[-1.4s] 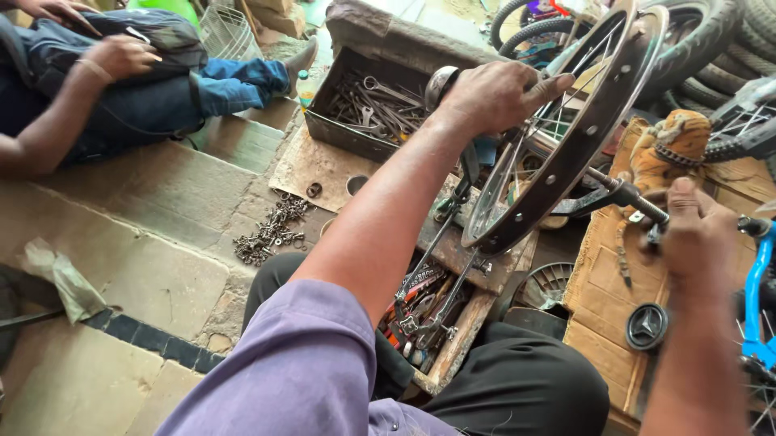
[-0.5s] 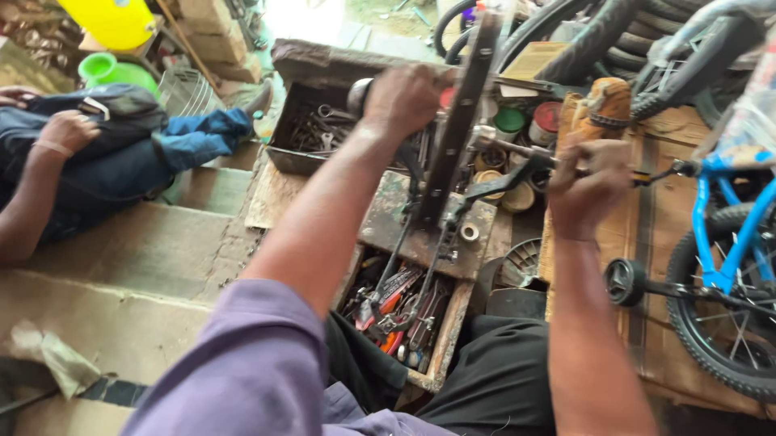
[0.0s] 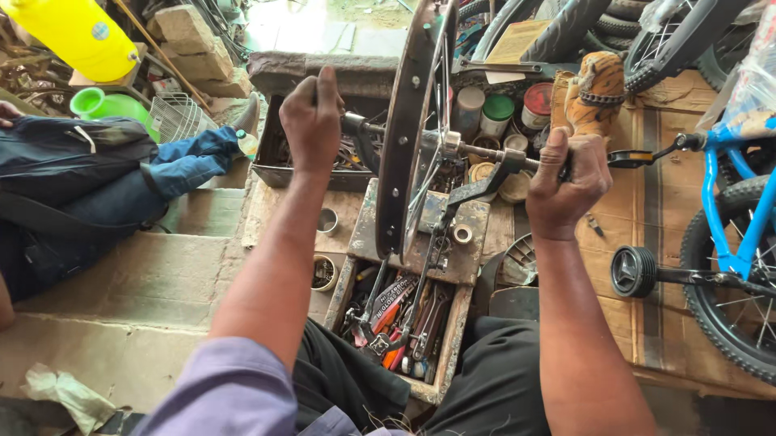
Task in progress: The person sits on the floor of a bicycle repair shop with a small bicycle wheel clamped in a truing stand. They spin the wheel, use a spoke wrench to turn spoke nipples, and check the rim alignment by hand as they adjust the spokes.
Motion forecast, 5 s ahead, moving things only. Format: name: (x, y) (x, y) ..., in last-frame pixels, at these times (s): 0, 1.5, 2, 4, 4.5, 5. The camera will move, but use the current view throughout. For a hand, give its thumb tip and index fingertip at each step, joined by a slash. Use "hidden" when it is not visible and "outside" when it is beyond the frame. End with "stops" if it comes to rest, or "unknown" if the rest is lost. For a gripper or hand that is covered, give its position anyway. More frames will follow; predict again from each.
left hand: (326, 75)/(333, 110) (342, 68)/(339, 103) (354, 73)/(337, 95) (345, 75)/(325, 97) unknown
right hand: (561, 132)/(557, 153) (568, 127)/(565, 155) (573, 125)/(567, 150) (468, 156)/(474, 136) (469, 153)/(474, 142) (489, 161)/(489, 149)

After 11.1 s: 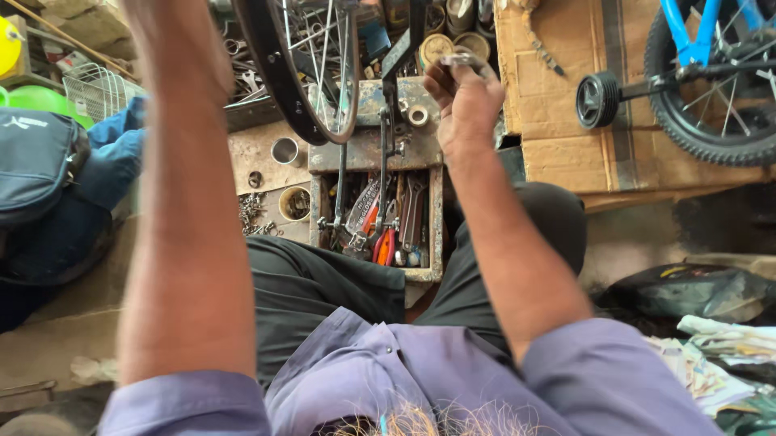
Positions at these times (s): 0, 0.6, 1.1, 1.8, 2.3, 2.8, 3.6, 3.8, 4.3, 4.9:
small spoked bicycle wheel with black rim: hidden (284, 76) (292, 81) (287, 92) (291, 91) (296, 97) (299, 98) (299, 99) (298, 104) (303, 105)
round metal spoke wrench: (461, 63) (371, 89) (353, 109) (332, 111) (339, 119) (347, 116) (337, 118) (341, 99) (335, 110) (346, 104)
right hand: (455, 56)/(454, 47) (372, 90)/(367, 76) (360, 106)/(350, 91) (336, 111)/(331, 95) (345, 122)/(340, 110) (352, 115)/(342, 104) (344, 116)/(336, 104) (345, 99)/(340, 88) (342, 107)/(330, 92) (351, 101)/(336, 82)

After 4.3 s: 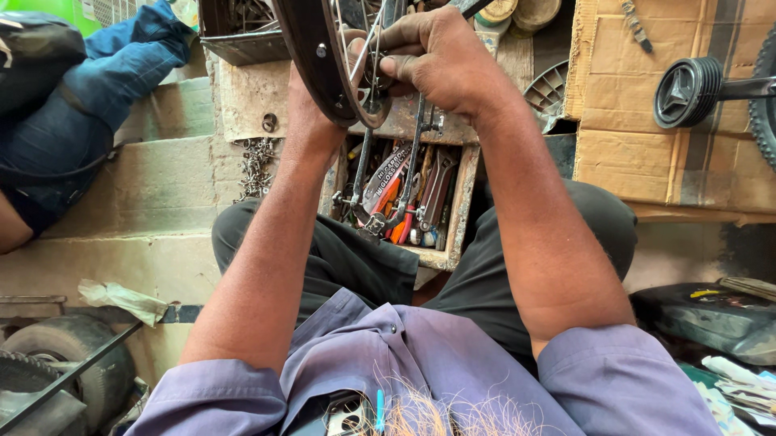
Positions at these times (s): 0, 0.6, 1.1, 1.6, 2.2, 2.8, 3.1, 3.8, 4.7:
round metal spoke wrench: (375, 68) (389, 62) (376, 62) (374, 74) (374, 67) (371, 75) (380, 69) (379, 69) (428, 59)
left hand: (363, 46)/(361, 45) (356, 44)/(356, 43) (353, 40)/(360, 56) (356, 40)/(362, 63) (356, 42)/(360, 59) (351, 37)/(361, 55) (375, 47)/(374, 37) (365, 47)/(356, 46) (364, 62)/(363, 48)
right hand: (384, 64)/(371, 43) (396, 59)/(381, 32) (384, 57)/(374, 44) (381, 74)/(371, 50) (384, 63)/(375, 28) (378, 87)/(363, 55) (390, 65)/(390, 50) (397, 63)/(386, 45) (432, 59)/(442, 46)

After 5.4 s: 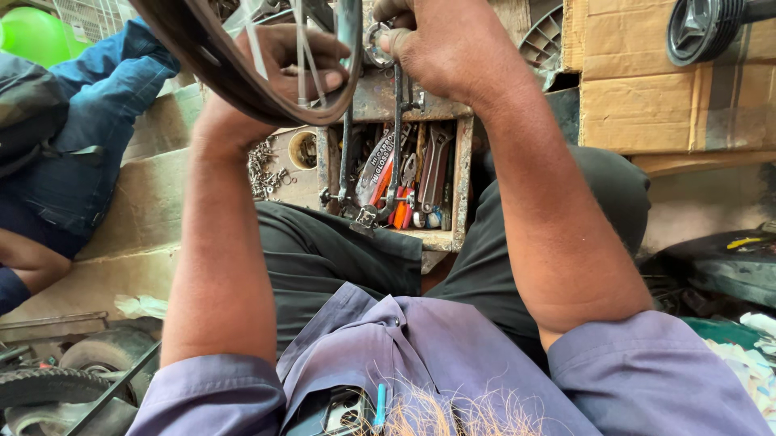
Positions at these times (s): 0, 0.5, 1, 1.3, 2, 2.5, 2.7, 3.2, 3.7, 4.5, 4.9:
left hand: (342, 84)/(336, 53) (331, 90)/(327, 61) (338, 96)/(325, 68) (342, 91)/(327, 70) (332, 94)/(326, 66) (320, 93)/(321, 59) (309, 74)/(303, 50) (325, 90)/(315, 60) (331, 85)/(313, 60) (320, 85)/(312, 52) (314, 82)/(314, 50)

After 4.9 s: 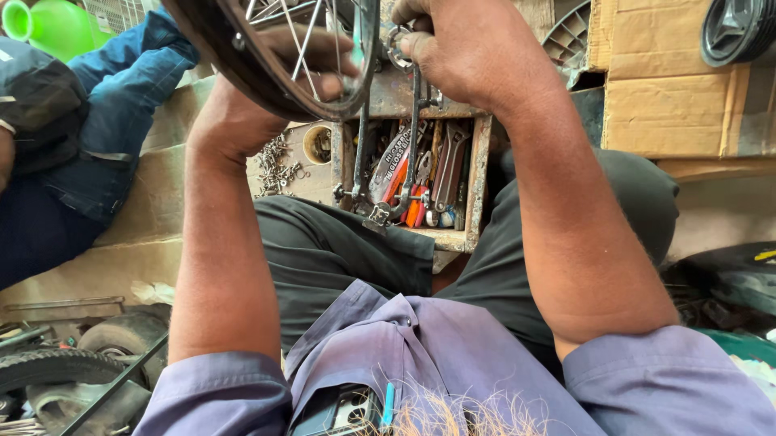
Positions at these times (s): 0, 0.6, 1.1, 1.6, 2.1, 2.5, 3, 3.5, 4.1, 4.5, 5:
left hand: (335, 80)/(336, 47) (355, 77)/(349, 59) (344, 90)/(347, 56) (351, 93)/(345, 66) (356, 77)/(341, 43) (359, 74)/(340, 55) (352, 82)/(342, 56) (356, 67)/(340, 49) (348, 77)/(337, 46) (338, 75)/(336, 47) (333, 84)/(332, 45)

